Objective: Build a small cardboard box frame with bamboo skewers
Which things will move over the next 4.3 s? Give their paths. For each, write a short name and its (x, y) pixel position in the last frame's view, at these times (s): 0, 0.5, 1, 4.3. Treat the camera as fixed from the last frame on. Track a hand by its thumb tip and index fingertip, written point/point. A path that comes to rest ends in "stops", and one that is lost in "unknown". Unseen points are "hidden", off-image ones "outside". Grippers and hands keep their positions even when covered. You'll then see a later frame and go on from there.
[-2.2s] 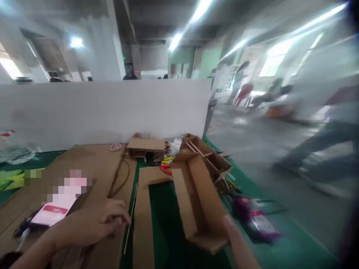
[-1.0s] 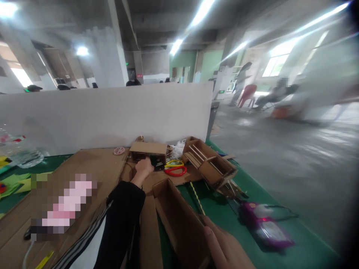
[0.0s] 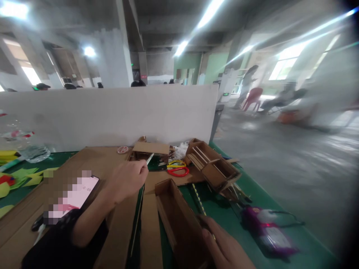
cardboard box frame with skewers: (151, 152) (151, 152) (152, 152) (90, 144)
bamboo sticks: (149, 159) (201, 179) (202, 194) (248, 169)
clear plastic stick wrapper: (149, 159) (201, 179) (201, 186) (246, 164)
left hand: (144, 168)/(144, 175) (183, 217)/(189, 223) (157, 158)/(160, 144) (110, 153)/(107, 151)
right hand: (203, 228)/(196, 218) (198, 193)/(191, 191) (200, 191)/(202, 198) (240, 182)/(240, 184)

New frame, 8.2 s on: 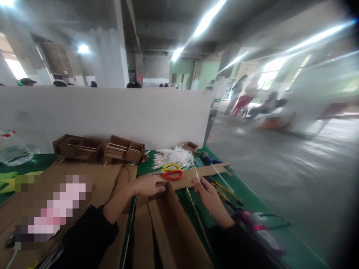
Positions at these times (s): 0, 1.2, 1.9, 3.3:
bamboo sticks: (196, 173) (186, 194) (158, 159) (178, 226)
clear plastic stick wrapper: (196, 173) (188, 196) (192, 187) (211, 192)
left hand: (165, 189)/(168, 187) (181, 192)/(186, 189) (132, 148)/(132, 145) (170, 193)/(170, 194)
right hand: (193, 181)/(196, 188) (181, 190)/(192, 205) (189, 185)/(192, 199) (177, 207)/(175, 209)

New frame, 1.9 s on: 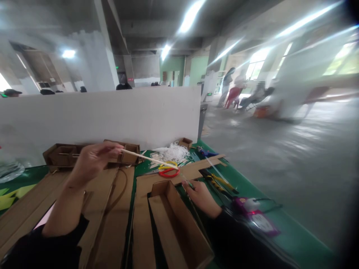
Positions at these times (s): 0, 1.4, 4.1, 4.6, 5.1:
long open cardboard tray: (177, 224) (176, 228) (198, 218) (202, 220) (203, 213)
bamboo sticks: (149, 158) (175, 221) hidden hidden hidden
clear plastic stick wrapper: (187, 182) (204, 184) hidden hidden hidden
left hand: (121, 150)/(122, 147) (165, 190)/(166, 191) unknown
right hand: (184, 180)/(188, 193) (172, 203)/(172, 205) (210, 218)/(201, 205) (201, 223)/(194, 216) (188, 217)/(183, 208)

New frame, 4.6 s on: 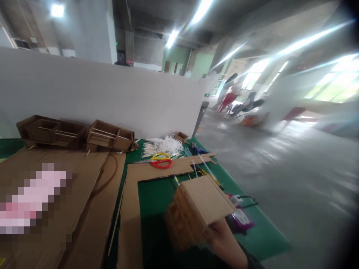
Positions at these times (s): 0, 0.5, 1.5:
long open cardboard tray: (197, 212) (203, 205) (192, 213)
right hand: (195, 215)/(187, 207) (182, 208)/(177, 198) (182, 216)/(175, 212)

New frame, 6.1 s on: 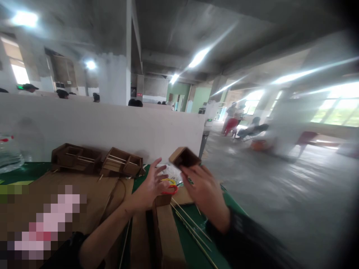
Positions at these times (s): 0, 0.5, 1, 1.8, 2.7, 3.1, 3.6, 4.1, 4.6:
small square cardboard box: (184, 158) (162, 176) (174, 179) (177, 184) (179, 181) (178, 181) (178, 181) (182, 187) (175, 202)
left hand: (167, 179)/(161, 161) (149, 162)/(156, 156) unknown
right hand: (184, 172)/(180, 165) (181, 184)/(180, 159) (178, 199)/(176, 161) (181, 203)/(179, 164) (188, 197)/(184, 159) (188, 196)/(183, 159) (187, 195)/(182, 159) (191, 204)/(192, 168) (182, 216)/(185, 189)

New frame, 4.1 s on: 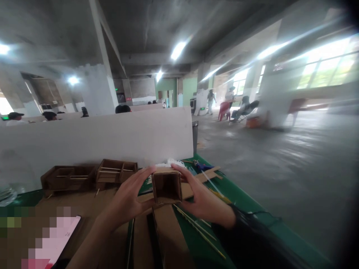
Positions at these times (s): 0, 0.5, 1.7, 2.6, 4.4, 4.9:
small square cardboard box: (167, 185) (167, 201) (164, 208) (164, 211) (169, 201) (168, 200)
left hand: (156, 197)/(155, 169) (162, 216)/(155, 186) (157, 227)/(147, 197) (152, 221)/(152, 198) unknown
right hand: (178, 200)/(173, 165) (176, 213)/(175, 186) (176, 217)/(171, 190) (175, 219)/(167, 204) (181, 208)/(171, 196) (180, 209)/(170, 197)

